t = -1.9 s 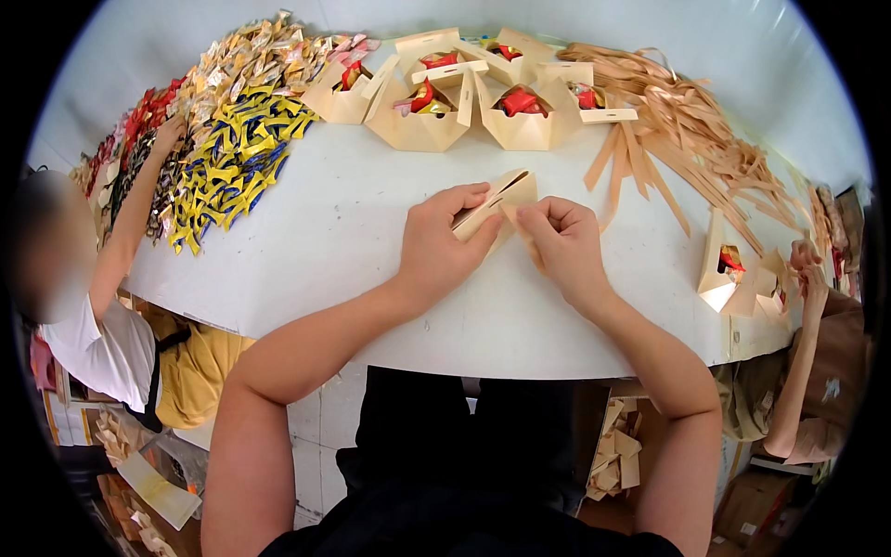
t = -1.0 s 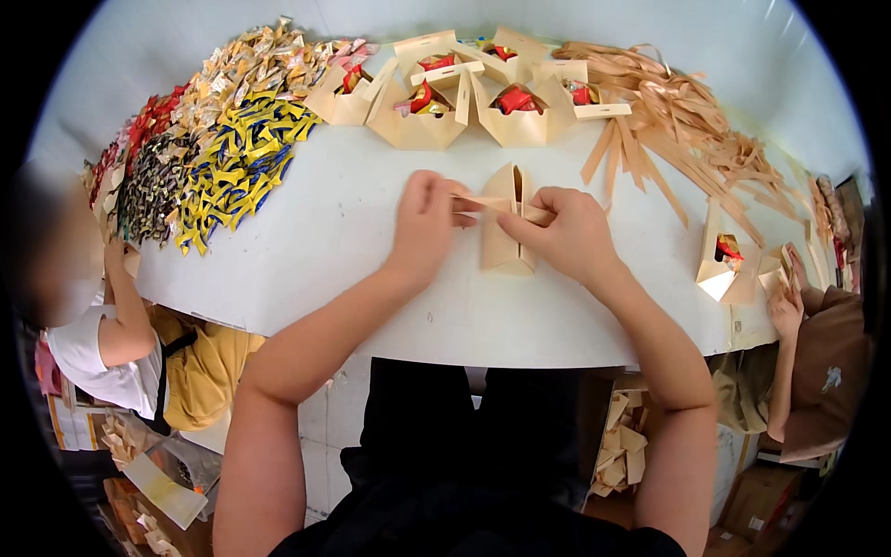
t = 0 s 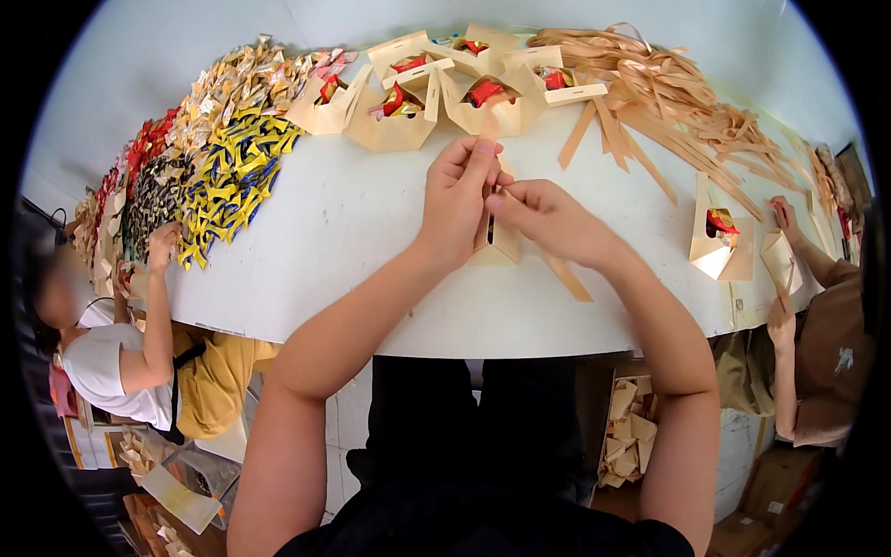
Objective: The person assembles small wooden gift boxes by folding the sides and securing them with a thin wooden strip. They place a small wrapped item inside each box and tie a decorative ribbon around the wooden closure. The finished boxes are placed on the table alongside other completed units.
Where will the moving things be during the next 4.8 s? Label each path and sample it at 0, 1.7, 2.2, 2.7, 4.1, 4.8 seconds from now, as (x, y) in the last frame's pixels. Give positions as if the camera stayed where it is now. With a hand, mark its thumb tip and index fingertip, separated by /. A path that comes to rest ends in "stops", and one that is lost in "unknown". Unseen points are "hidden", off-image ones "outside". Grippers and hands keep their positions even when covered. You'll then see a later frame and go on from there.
cream folding gift box: (497, 234) (518, 230) (512, 231) (522, 199) (510, 195) (520, 191)
tan ribbon: (501, 188) (519, 185) (503, 181) (517, 181) (497, 177) (518, 183)
left hand: (484, 144)/(501, 154) (514, 183)/(524, 185) (484, 169)/(505, 171) (473, 171)/(485, 184) (449, 170)/(433, 190) (503, 210)/(500, 190)
right hand: (491, 209)/(522, 225) (519, 194)/(523, 191) (524, 175)/(519, 184) (589, 138)/(591, 161) (567, 126)/(569, 161) (538, 177)/(537, 164)

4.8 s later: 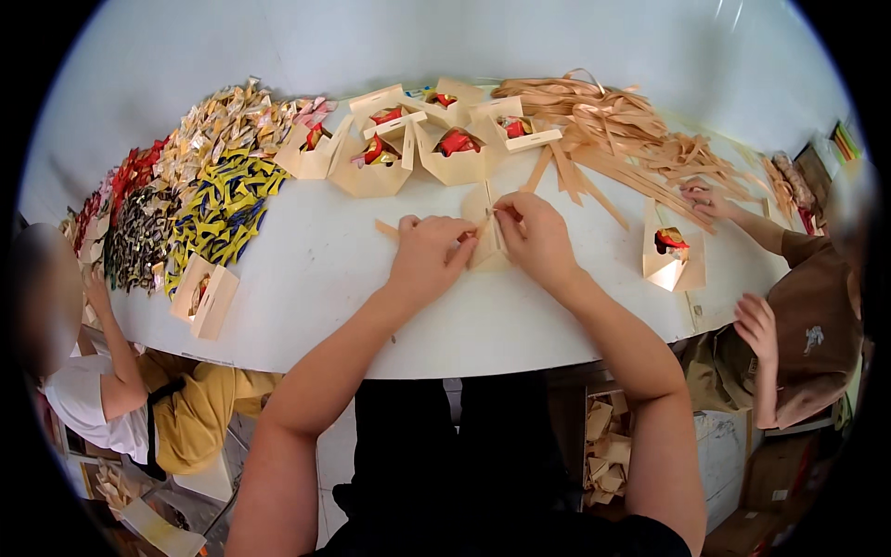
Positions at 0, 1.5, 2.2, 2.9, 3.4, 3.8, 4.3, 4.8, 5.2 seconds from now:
cream folding gift box: (486, 230) (465, 247) (472, 253) (541, 307) hidden hidden hidden hidden hidden
tan ribbon: (484, 223) (470, 221) (482, 224) (554, 279) hidden hidden hidden hidden hidden
cream folding gift box: (205, 295) (205, 295) (205, 295) (205, 295) (219, 287) (356, 301) (451, 323) (454, 324) (458, 330)
left hand: (472, 248)/(468, 230) (456, 210)/(436, 204) (476, 224)/(480, 226) (374, 260)/(374, 247) (179, 293)/(189, 291) (304, 287)/(312, 282) (413, 317)/(427, 302) (408, 322)/(430, 305) (414, 329)/(434, 310)
right hand: (502, 216)/(500, 205) (482, 231)/(485, 239) (477, 221)/(480, 220) (603, 295)/(605, 295) (661, 401)/(669, 390) (444, 359)/(430, 344) (466, 328)/(458, 317) (474, 325)/(470, 317) (478, 328)/(467, 320)

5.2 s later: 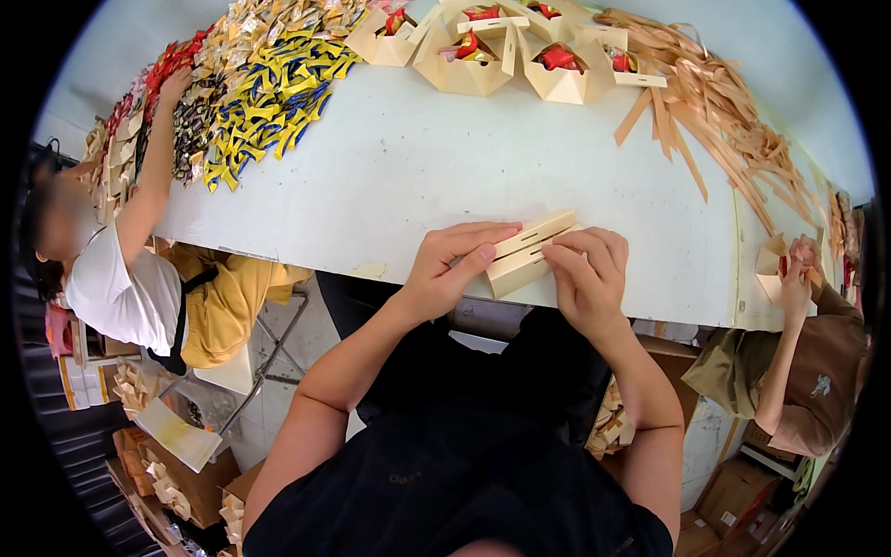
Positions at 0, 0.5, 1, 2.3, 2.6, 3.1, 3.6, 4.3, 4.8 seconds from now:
left hand: (493, 247)/(516, 231) (486, 242)/(513, 229) (492, 250)/(517, 232) (524, 282)/(524, 236) (524, 278)/(526, 235) (516, 270)/(519, 232) (526, 267)/(525, 231) (519, 258)/(526, 239) (530, 261)/(528, 234)
right hand: (555, 258)/(549, 249) (562, 269)/(548, 254) (562, 267)/(547, 253) (573, 239)/(576, 231) (569, 242)/(573, 227) (568, 246)/(558, 212) (567, 247)/(562, 222) (563, 238)/(565, 234) (565, 231)/(562, 223)

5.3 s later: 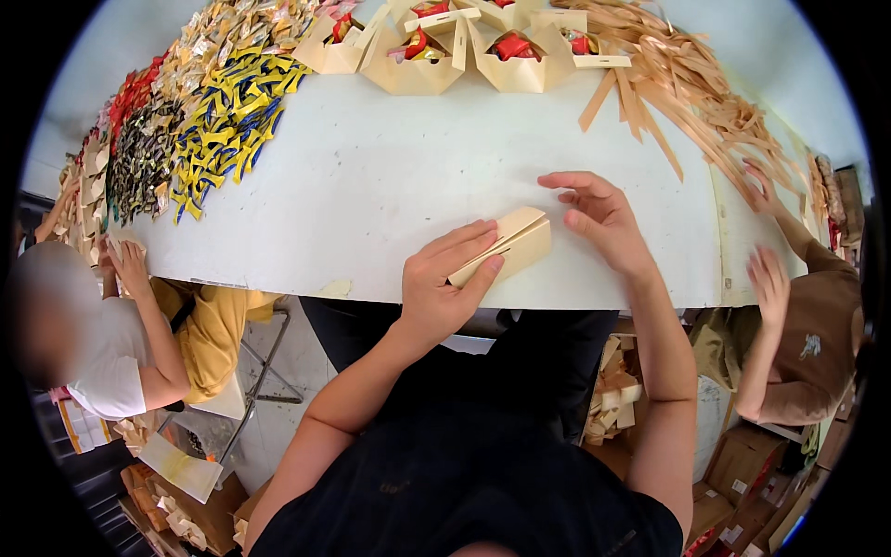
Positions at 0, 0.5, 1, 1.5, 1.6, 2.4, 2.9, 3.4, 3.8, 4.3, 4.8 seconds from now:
cream folding gift box: (507, 246) (505, 245) (504, 246) (503, 248) (503, 247) (497, 235) (501, 238) (506, 239) (502, 239) (497, 234) (492, 234)
tan ribbon: hidden hidden hidden hidden hidden (633, 104) (641, 104) (657, 111) (616, 201) (589, 235) (596, 244)
left hand: (497, 258)/(494, 234) (499, 259)/(492, 228) (497, 260)/(494, 232) (490, 262)/(488, 235) (489, 261)/(489, 235) (481, 237)/(478, 210) (492, 241)/(484, 212) (499, 243)/(490, 214) (497, 248)/(485, 214) stops
right hand: (556, 218)/(548, 186) (535, 235)/(541, 220) (538, 236)/(540, 221) (560, 200)/(558, 178) (629, 141)/(630, 126) (641, 125)/(641, 135) (634, 134)/(649, 140) (673, 127)/(660, 135) (624, 196)/(613, 184) (519, 241)/(518, 250) (508, 237)/(509, 248)

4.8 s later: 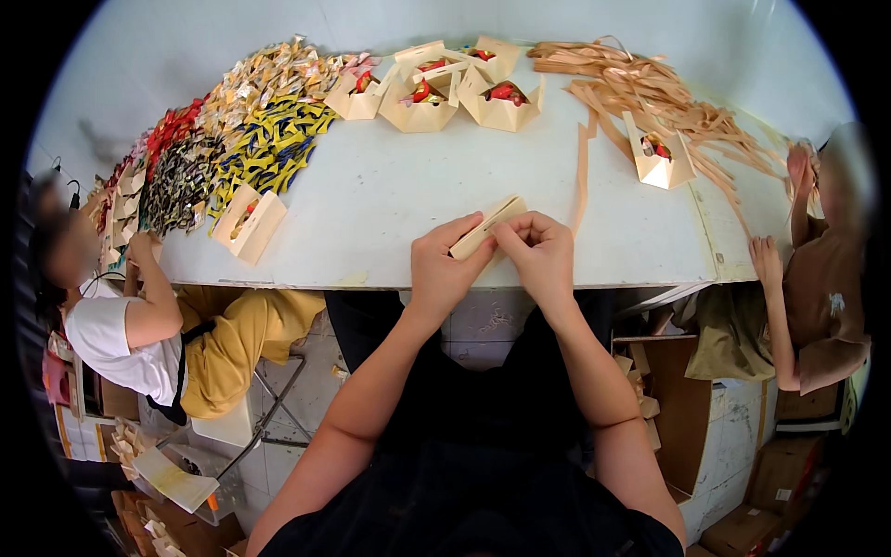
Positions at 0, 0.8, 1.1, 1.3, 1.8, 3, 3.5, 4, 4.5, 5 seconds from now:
cream folding gift box: (489, 230) (489, 229) (489, 229) (488, 229) (490, 228) (493, 230) (489, 230) (479, 236) (470, 237) (463, 244)
tan ribbon: (576, 223) (575, 238) (576, 237) (575, 239) (576, 236) (574, 242) (573, 244) (573, 242) (574, 214) (527, 219)
left hand: (490, 241)/(480, 214) (492, 240)/(479, 215) (491, 241)/(478, 215) (492, 240)/(478, 215) (493, 239)/(478, 216) (490, 244)/(480, 218) (482, 240)/(478, 218) (470, 228)/(468, 218) (459, 223)/(460, 219) (453, 222)/(452, 215)
right hand: (501, 226)/(504, 238) (498, 223)/(495, 235) (504, 225)/(499, 238) (502, 224)/(498, 238) (508, 228)/(507, 242) (504, 225)/(502, 239) (502, 225)/(500, 240) (500, 221)/(501, 239) (495, 221)/(497, 232) (487, 205)/(494, 229)

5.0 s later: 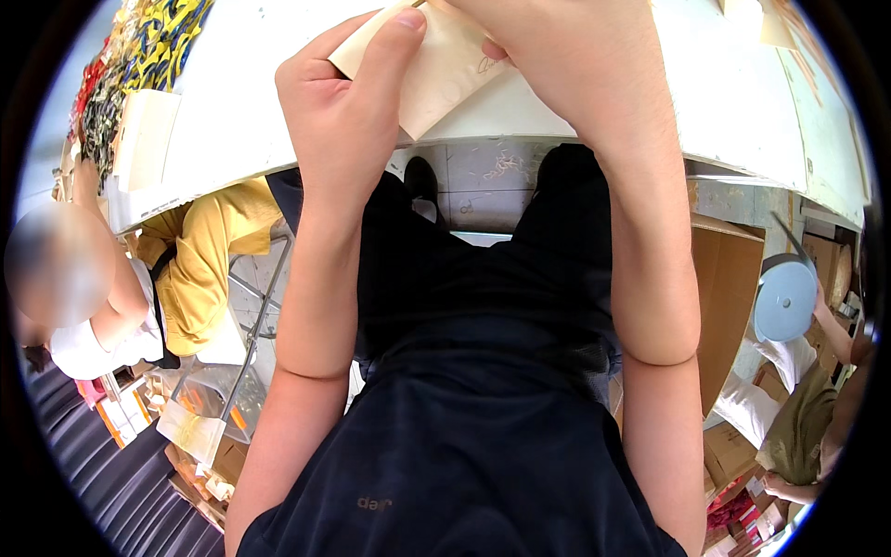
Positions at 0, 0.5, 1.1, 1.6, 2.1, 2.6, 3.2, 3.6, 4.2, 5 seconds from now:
cream folding gift box: (429, 63) (463, 72) (475, 63) (479, 67) (476, 69) (490, 58) (479, 68) (481, 81) (440, 58) (352, 72)
tan ribbon: (557, 11) (459, 25) (410, 30) (429, 46) outside outside outside outside (389, 21) (318, 43)
left hand: (398, 24)/(403, 19) (423, 28)/(451, 32) (332, 23)/(354, 22) (368, 84)/(388, 110) outside outside outside outside/(507, 13) (416, 8)/outside (318, 37)/(355, 31)
right hand: outside/(485, 24) (483, 22)/(491, 48) (453, 56)/(533, 70) (464, 55)/(526, 76) (454, 58)/(520, 71) outside outside (506, 44)/(518, 4) outside/(473, 21) outside

